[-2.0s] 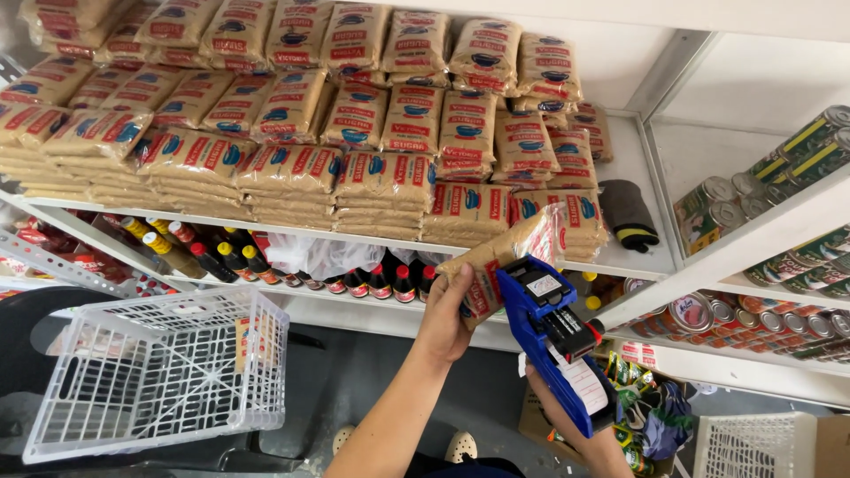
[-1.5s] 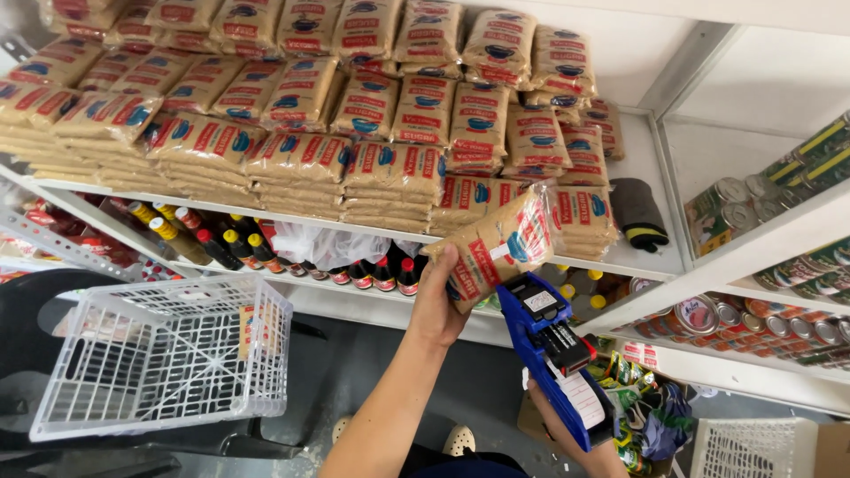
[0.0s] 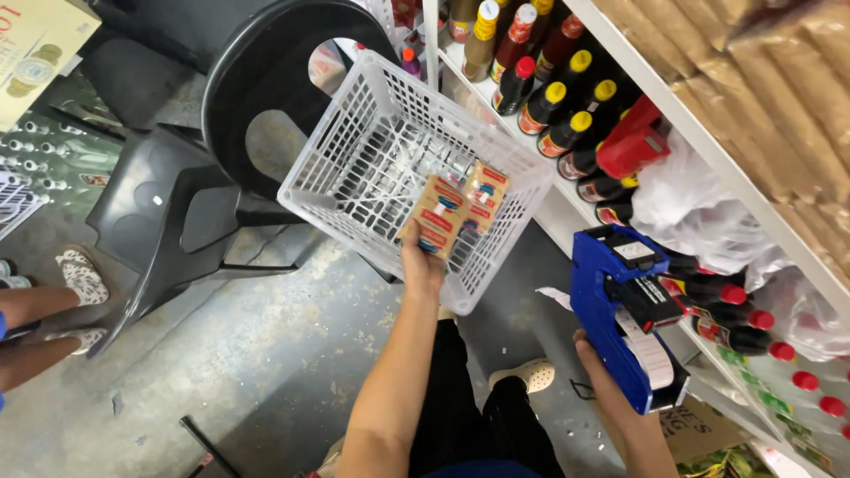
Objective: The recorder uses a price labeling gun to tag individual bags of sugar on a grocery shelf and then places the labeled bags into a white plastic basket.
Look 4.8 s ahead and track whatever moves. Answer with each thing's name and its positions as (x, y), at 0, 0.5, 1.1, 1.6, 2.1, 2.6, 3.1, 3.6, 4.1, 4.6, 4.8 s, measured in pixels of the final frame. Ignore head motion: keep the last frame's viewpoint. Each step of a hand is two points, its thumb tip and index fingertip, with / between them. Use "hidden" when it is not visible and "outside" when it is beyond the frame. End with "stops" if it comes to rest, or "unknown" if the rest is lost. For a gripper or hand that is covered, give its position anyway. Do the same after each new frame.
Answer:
blue price labeling gun: (627, 316) (623, 342) (617, 359) (753, 445) outside outside outside outside outside outside outside
bag of brown sugar: (437, 216) (487, 203) (481, 202) (482, 210) stops
left hand: (410, 221)/(425, 207) (470, 211)/(472, 202) (469, 210)/(470, 202) (589, 261)/(576, 226) outside outside outside outside outside outside outside
right hand: (582, 344)/(585, 331) (578, 361)/(587, 349) (574, 378)/(579, 367) (690, 452)/(704, 435) outside outside outside outside outside outside outside

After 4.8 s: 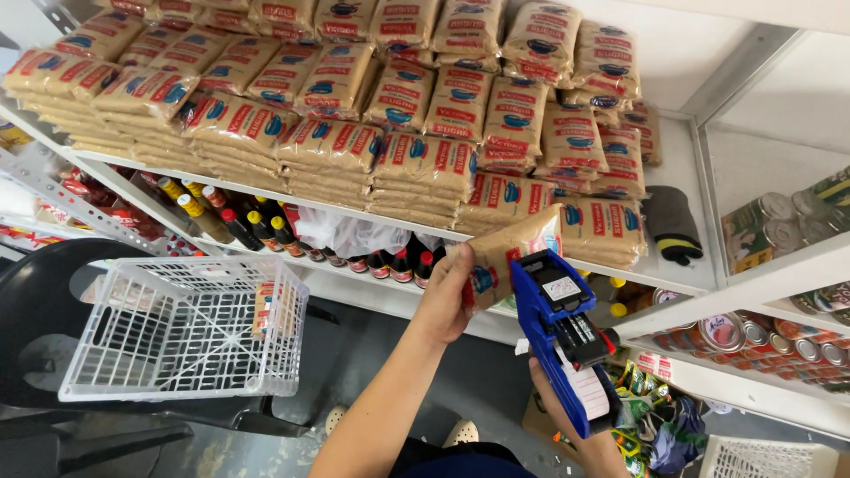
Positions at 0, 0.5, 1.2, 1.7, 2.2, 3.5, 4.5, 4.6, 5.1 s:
blue price labeling gun: (562, 340) (557, 347) (474, 333) (384, 313) (376, 310) (349, 327) (362, 334) (374, 337) (440, 357)
bag of brown sugar: (509, 259) (513, 258) (376, 264) (221, 315) (297, 353) (431, 378) stops
left hand: (464, 247)/(500, 243) (462, 249)/(496, 242) (311, 273)/(356, 254) (185, 340)/(214, 313) (271, 356)/(282, 354) (231, 365)/(225, 354) (284, 399)/(260, 415) (295, 403)/(271, 419) (350, 402)/(326, 411)
right hand: (533, 360)/(534, 345) (531, 373)/(530, 358) (456, 363)/(455, 345) (373, 349)/(372, 333) (364, 344)/(362, 340) (339, 360)/(337, 355) (345, 370)/(347, 362) (356, 371)/(359, 363) (419, 389)/(422, 379)

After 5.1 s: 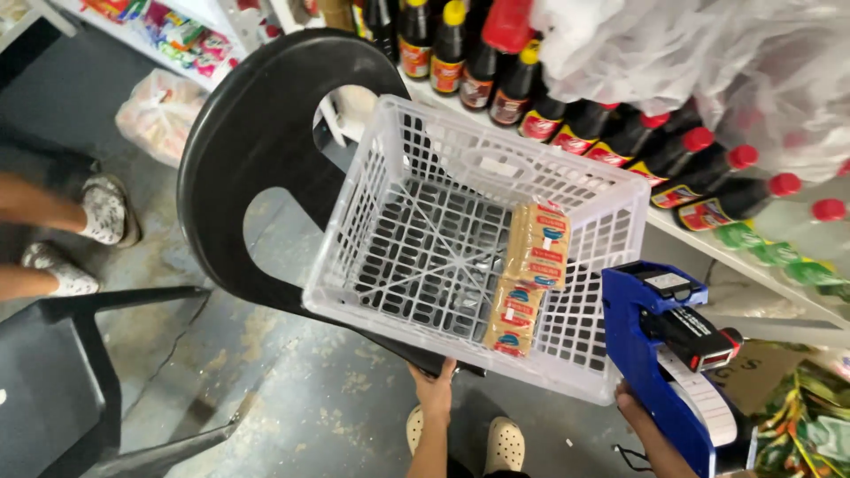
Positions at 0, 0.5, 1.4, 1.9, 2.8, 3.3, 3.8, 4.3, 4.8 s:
blue price labeling gun: (671, 361) (721, 391) outside outside outside outside outside outside outside
bag of brown sugar: outside outside outside outside outside (821, 212) outside outside outside
left hand: (451, 355)/(409, 352) (493, 377)/(441, 371) unknown
right hand: (618, 398)/(621, 382) (669, 423)/(680, 413) outside outside outside outside outside outside outside

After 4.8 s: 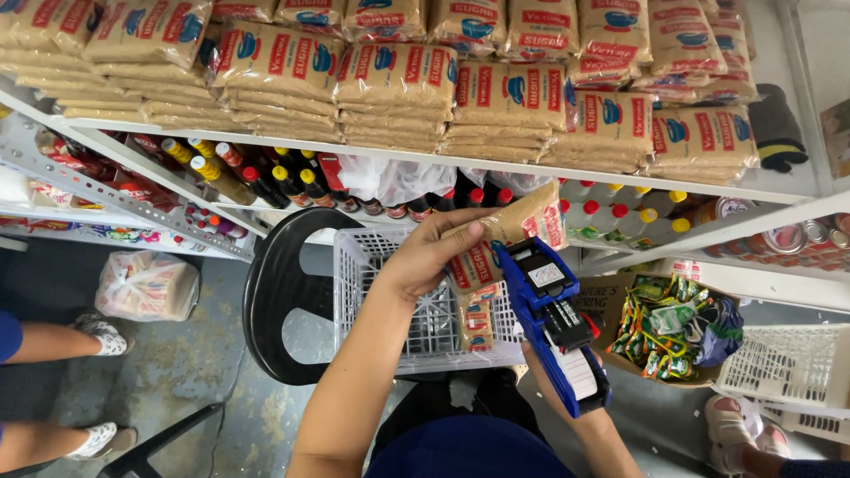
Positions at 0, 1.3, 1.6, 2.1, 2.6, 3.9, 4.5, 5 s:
blue price labeling gun: (552, 323) (603, 323) (596, 331) (586, 341) (574, 341) stops
bag of brown sugar: (505, 236) (479, 325) (482, 327) (477, 321) (483, 320) (484, 317) (477, 314) (478, 319)
left hand: (478, 226)/(498, 215) (465, 315)/(465, 317) (476, 333)/(474, 325) (479, 324)/(464, 308) (479, 315)/(466, 306) (499, 321)/(482, 319) (487, 324)/(470, 308) (484, 328)/(465, 328)
right hand: (525, 346)/(529, 337) (561, 347)/(560, 342) (560, 351)/(558, 344) (552, 359)/(551, 352) (545, 360)/(545, 353) stops

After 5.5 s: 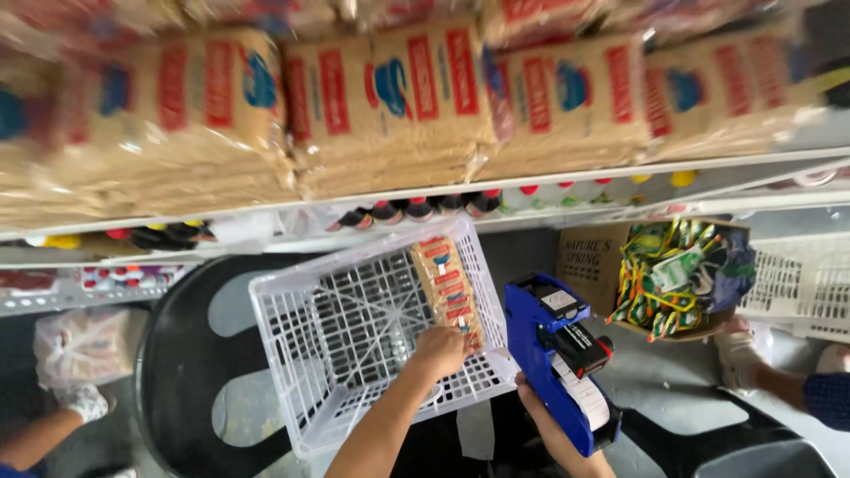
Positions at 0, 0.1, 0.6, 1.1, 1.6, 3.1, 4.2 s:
blue price labeling gun: (558, 358) (570, 361) (605, 340) (623, 318) (630, 309) (523, 349) (501, 364)
bag of brown sugar: (388, 90) (388, 90) (388, 90) (388, 90) (396, 111) (365, 235) (398, 263)
left hand: (470, 351)/(455, 345) (485, 348)/(471, 344) (391, 184)/(353, 128) (405, 176)/(414, 109) (420, 179)/(387, 136) (311, 346)/(300, 280) (286, 357)/(322, 299)
right hand: (525, 388)/(525, 378) (531, 391)/(531, 379) (543, 388)/(539, 375) (562, 374)/(559, 363) (571, 365)/(566, 354) (508, 395)/(509, 375) (467, 402)/(467, 378)

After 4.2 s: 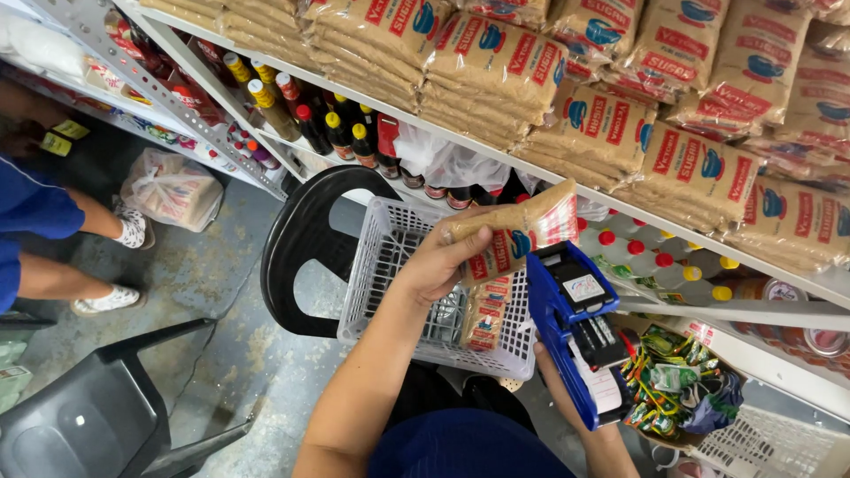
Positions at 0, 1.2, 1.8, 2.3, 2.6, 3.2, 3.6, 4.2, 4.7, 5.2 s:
blue price labeling gun: (578, 332) (574, 353) (629, 371) (615, 400) (602, 398) (591, 392) (588, 386) (578, 373) (574, 380) (566, 374)
bag of brown sugar: (515, 235) (519, 242) (499, 314) (491, 321) (495, 315) (499, 313) (501, 307) (493, 307) stops
left hand: (487, 229)/(509, 213) (491, 235)/(507, 221) (490, 321)/(496, 294) (505, 327)/(507, 314) (509, 316)/(508, 305) (505, 312)/(510, 301) (499, 304)/(491, 305) (481, 309)/(482, 302) (508, 280)/(470, 252) (498, 281)/(462, 271)
right hand: (537, 347)/(543, 332) (540, 371)/(549, 349) (573, 382)/(574, 376) (568, 404)/(571, 394) (563, 401)/(566, 392) (557, 396)/(560, 389) (554, 391)/(556, 386) (545, 383)/(547, 379) (540, 392)/(543, 386) (535, 393)/(540, 385)

